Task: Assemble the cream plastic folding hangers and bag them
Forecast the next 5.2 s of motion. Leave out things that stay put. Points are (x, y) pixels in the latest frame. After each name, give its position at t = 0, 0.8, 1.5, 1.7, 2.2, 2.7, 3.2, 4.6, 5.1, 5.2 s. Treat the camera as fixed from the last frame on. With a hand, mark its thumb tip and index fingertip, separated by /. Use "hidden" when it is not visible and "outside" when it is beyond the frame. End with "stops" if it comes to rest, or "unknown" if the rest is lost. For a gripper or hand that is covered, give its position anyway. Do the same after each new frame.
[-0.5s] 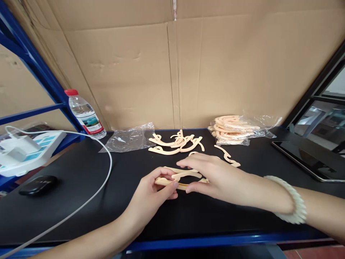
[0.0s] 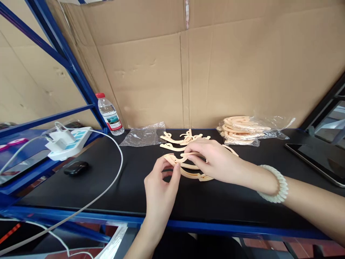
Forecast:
cream plastic folding hanger: (189, 168) (175, 160) (217, 164) (231, 166) (207, 184) (176, 207) (178, 222) (162, 178) (159, 171) (162, 168)
left hand: (180, 163)/(177, 160) (169, 151)/(176, 162) (173, 161)/(174, 167) (176, 173)/(179, 163) (186, 172)/(186, 170) (181, 159)/(184, 153) (185, 169)/(189, 175) (206, 157)/(203, 157) (200, 143)/(198, 150) (201, 139)/(200, 149)
right hand: (191, 157)/(192, 163) (181, 159)/(185, 168) (183, 169)/(178, 175) unknown

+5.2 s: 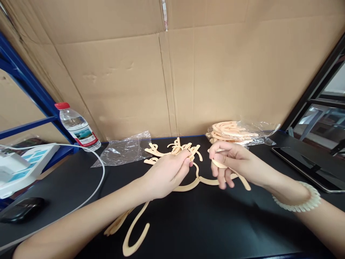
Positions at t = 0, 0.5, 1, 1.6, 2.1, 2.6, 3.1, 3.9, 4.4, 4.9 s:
cream plastic folding hanger: (141, 207) (151, 209) (157, 212) (157, 210) (154, 211) (153, 214) (156, 212) (202, 216) (188, 155) (188, 150)
left hand: (190, 160)/(190, 171) (202, 180)/(204, 197) (200, 181)/(203, 197) (199, 180)/(199, 197) (200, 184)/(199, 202) (200, 188)/(200, 206) (200, 183)/(200, 202) (184, 148)/(187, 156) (157, 150)/(154, 150) (166, 158)/(167, 153)
right hand: (214, 155)/(212, 159) (210, 159)/(208, 167) (205, 167)/(202, 169) (200, 177)/(202, 180) (198, 178)/(204, 185) (197, 181)/(205, 185) (195, 181)/(203, 188) (201, 180)/(188, 181) (212, 182)/(200, 168) (213, 156)/(217, 150)

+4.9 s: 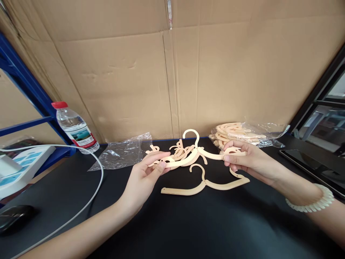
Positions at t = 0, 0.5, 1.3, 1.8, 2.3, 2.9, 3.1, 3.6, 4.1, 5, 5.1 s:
cream plastic folding hanger: (197, 152) (199, 170) (178, 164) (178, 169) stops
cream plastic folding hanger: (205, 183) (205, 183) (205, 183) (205, 183) (205, 183) (205, 183) (205, 183) (205, 183) (205, 194) (236, 187) (239, 187)
small cream hanger clip piece: (203, 158) (203, 158) (203, 158) (203, 158) (208, 158) (212, 158) (216, 155) (208, 180) (174, 182) (162, 181) (165, 185)
left hand: (170, 161)/(171, 155) (171, 168)/(177, 162) (155, 158)/(155, 157) (188, 212)/(197, 197) (189, 216)/(204, 205) (188, 215)/(204, 205) (189, 218)/(204, 207) (185, 197)/(191, 174) (183, 189)/(183, 192) (177, 189)/(180, 192) (180, 194)/(182, 196)
right hand: (222, 159)/(225, 152) (222, 152)/(217, 154) (193, 143)/(197, 143) (217, 166)/(207, 171) unknown

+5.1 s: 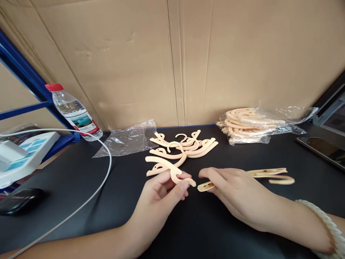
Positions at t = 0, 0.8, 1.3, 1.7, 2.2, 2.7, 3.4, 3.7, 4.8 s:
cream plastic folding hanger: (251, 175) (258, 181) (243, 176) (244, 179) (245, 180) (249, 182) (251, 183) (251, 182) (232, 194)
small cream hanger clip piece: (174, 170) (180, 182) (183, 177) (183, 177) (183, 179) (184, 178) (184, 181) (185, 181) (175, 185)
left hand: (189, 180)/(191, 183) (198, 192)/(198, 198) (200, 191)/(196, 199) (200, 190)/(195, 199) (199, 190)/(198, 199) (200, 191)/(200, 201) (200, 195)/(202, 207) (199, 195)/(202, 205) (191, 196)/(178, 204)
right hand: (214, 184)/(205, 187) (213, 192)/(214, 202) (209, 195)/(207, 208) (214, 198)/(202, 210) (210, 198)/(202, 214) (215, 200)/(208, 213) (214, 202)/(207, 215) (214, 201)/(206, 211) (211, 200)/(201, 193)

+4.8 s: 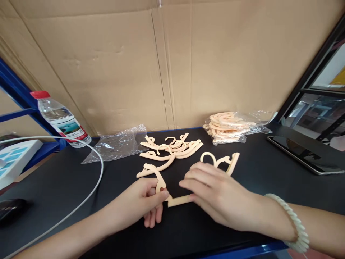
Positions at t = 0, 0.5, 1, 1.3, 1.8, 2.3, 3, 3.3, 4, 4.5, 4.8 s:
cream plastic folding hanger: (211, 187) (210, 191) (195, 186) (193, 184) (197, 188) (197, 183) (192, 184) (194, 185) (193, 185) (193, 184) (193, 187)
small cream hanger clip piece: (160, 182) (166, 187) (172, 197) hidden hidden hidden hidden hidden hidden hidden hidden
left hand: (176, 191)/(165, 200) (169, 200)/(153, 207) (168, 212)/(169, 198) (161, 197)/(173, 189) (154, 199)/(164, 189) (160, 200)/(155, 199) (245, 218)/(246, 200) (241, 198)/(245, 201) (234, 203)/(244, 202) (237, 206)/(244, 203) (235, 204)/(245, 205)
right hand: (191, 192)/(184, 188) (233, 183)/(219, 172) (221, 184)/(215, 180) (225, 176)/(216, 179) (222, 183)/(207, 170) (219, 165)/(218, 166) (245, 185)/(241, 188) (255, 192)/(255, 203) (256, 198)/(264, 209) (259, 205)/(266, 213) (258, 198)/(261, 198)

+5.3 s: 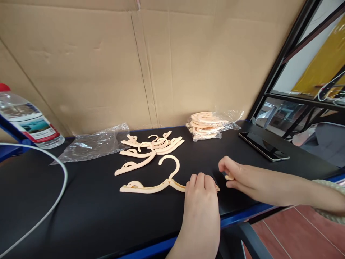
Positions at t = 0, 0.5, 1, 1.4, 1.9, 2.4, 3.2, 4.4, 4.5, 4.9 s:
cream plastic folding hanger: (169, 181) (168, 182) (169, 182) (169, 181) (169, 178) (169, 179) (176, 188) (163, 204) (163, 216) (169, 222)
left hand: (203, 190)/(215, 195) (206, 187)/(217, 195) (204, 190)/(217, 196) (202, 192)/(217, 197) (201, 196)/(216, 200) (201, 192)/(214, 194) (173, 200)/(179, 190) (157, 198)/(157, 181) (162, 198)/(160, 178) (170, 195)/(174, 192)
right hand: (227, 180)/(228, 179) (222, 183)/(220, 186) (220, 185)/(218, 190) (220, 186)/(219, 192) (224, 183)/(222, 193) (219, 181)/(225, 193) (219, 181)/(219, 185) (199, 186)/(193, 179) (194, 188)/(190, 174) (189, 177)/(189, 159)

